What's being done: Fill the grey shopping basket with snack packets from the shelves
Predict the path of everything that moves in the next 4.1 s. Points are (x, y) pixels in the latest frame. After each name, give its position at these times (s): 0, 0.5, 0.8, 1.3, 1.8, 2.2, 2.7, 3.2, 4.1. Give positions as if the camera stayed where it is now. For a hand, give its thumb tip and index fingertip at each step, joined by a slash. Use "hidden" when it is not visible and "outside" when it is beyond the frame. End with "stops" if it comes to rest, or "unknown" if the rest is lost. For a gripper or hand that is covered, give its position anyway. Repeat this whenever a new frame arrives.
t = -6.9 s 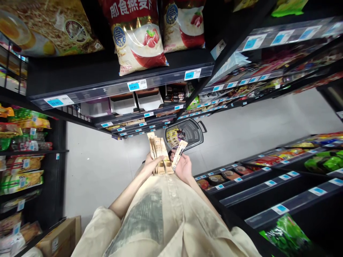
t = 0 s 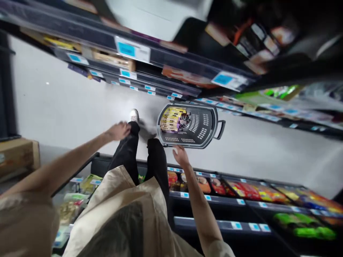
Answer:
bunch of beige stick packets: (170, 124) (170, 124) (170, 124) (171, 124) (171, 125) (170, 125) (172, 126) (174, 130) (181, 140)
left hand: (130, 131)/(130, 128) (133, 155)/(132, 139) (128, 147)/(130, 133) (126, 139)/(128, 126) (128, 139)/(129, 127) (126, 139)/(129, 126) (127, 137)/(129, 124) (128, 137)/(128, 125) (138, 141)/(138, 137)
right hand: (174, 150)/(171, 148) (182, 134)/(181, 135) unknown

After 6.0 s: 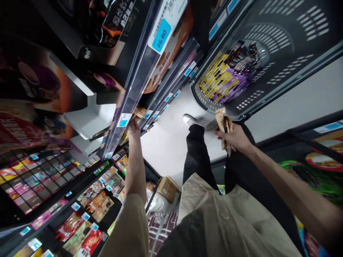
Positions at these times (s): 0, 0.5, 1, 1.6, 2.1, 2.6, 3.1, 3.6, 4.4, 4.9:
bunch of beige stick packets: (225, 130) (223, 127) (214, 131) (211, 135) (219, 134) (211, 131) (210, 125) (205, 126) (198, 127) (152, 133)
beige stick packet: hidden hidden (204, 125) (149, 128) (138, 114) hidden hidden hidden hidden hidden
beige stick packet: hidden hidden hidden hidden hidden hidden hidden (220, 128) (219, 128) (209, 132)
left hand: (130, 120)/(129, 116) (135, 120)/(134, 121) (208, 132)/(201, 131) (150, 127)/(149, 131) (134, 118)/(133, 117) (169, 125)/(169, 127) (215, 144)/(205, 129) (202, 128)/(206, 128) (199, 123)/(205, 124) (151, 129)/(154, 128)
right hand: (210, 131)/(218, 130) (211, 128)/(214, 126) (204, 132)/(207, 129) (201, 136)/(203, 132) (210, 135)/(212, 132) (201, 130)/(202, 127) (205, 125)/(207, 126) (206, 124)/(207, 119) (201, 127)/(207, 125) (197, 126)/(197, 128)

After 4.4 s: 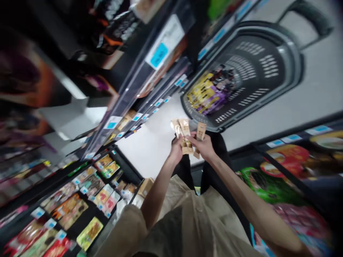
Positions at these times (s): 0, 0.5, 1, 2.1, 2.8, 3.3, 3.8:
bunch of beige stick packets: (183, 135) (140, 136) hidden (128, 117) (128, 115) hidden hidden
beige stick packet: (199, 138) (192, 141) (201, 144) (203, 143) (202, 140) (181, 148) (161, 142)
left hand: (184, 132)/(189, 133) (139, 132)/(142, 132) unknown
right hand: (186, 136)/(190, 134) (182, 135)/(182, 135) (192, 138)/(191, 138) (194, 136)/(193, 137) (200, 129)/(193, 134) (180, 154)/(182, 151) (168, 149)/(167, 147)

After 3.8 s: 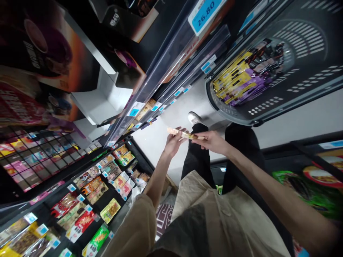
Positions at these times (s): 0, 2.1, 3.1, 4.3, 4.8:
bunch of yellow stick packets: (232, 79) hidden hidden (182, 248) (155, 255)
left hand: (182, 131)/(180, 129) (224, 91)/(226, 88) (221, 98)/(226, 96) outside/(165, 251) outside/(139, 252)

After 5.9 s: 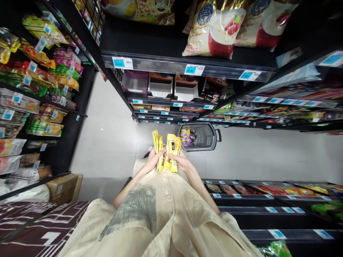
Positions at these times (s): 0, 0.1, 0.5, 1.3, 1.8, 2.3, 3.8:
bunch of yellow stick packets: (167, 152) (168, 152) (168, 152) (170, 151) (169, 151) (167, 149) (180, 141)
left hand: (166, 150)/(165, 146) (168, 150)/(166, 147) (169, 153)/(165, 147) (169, 151)/(166, 147) (169, 152)/(166, 148) (169, 151)/(165, 144) (183, 140)/(178, 138)
right hand: (167, 156)/(167, 148) (167, 154)/(167, 148) (172, 149)/(170, 147) (170, 150)/(173, 146) (172, 152)/(174, 144) (171, 148)/(171, 144) (180, 145)/(177, 141)

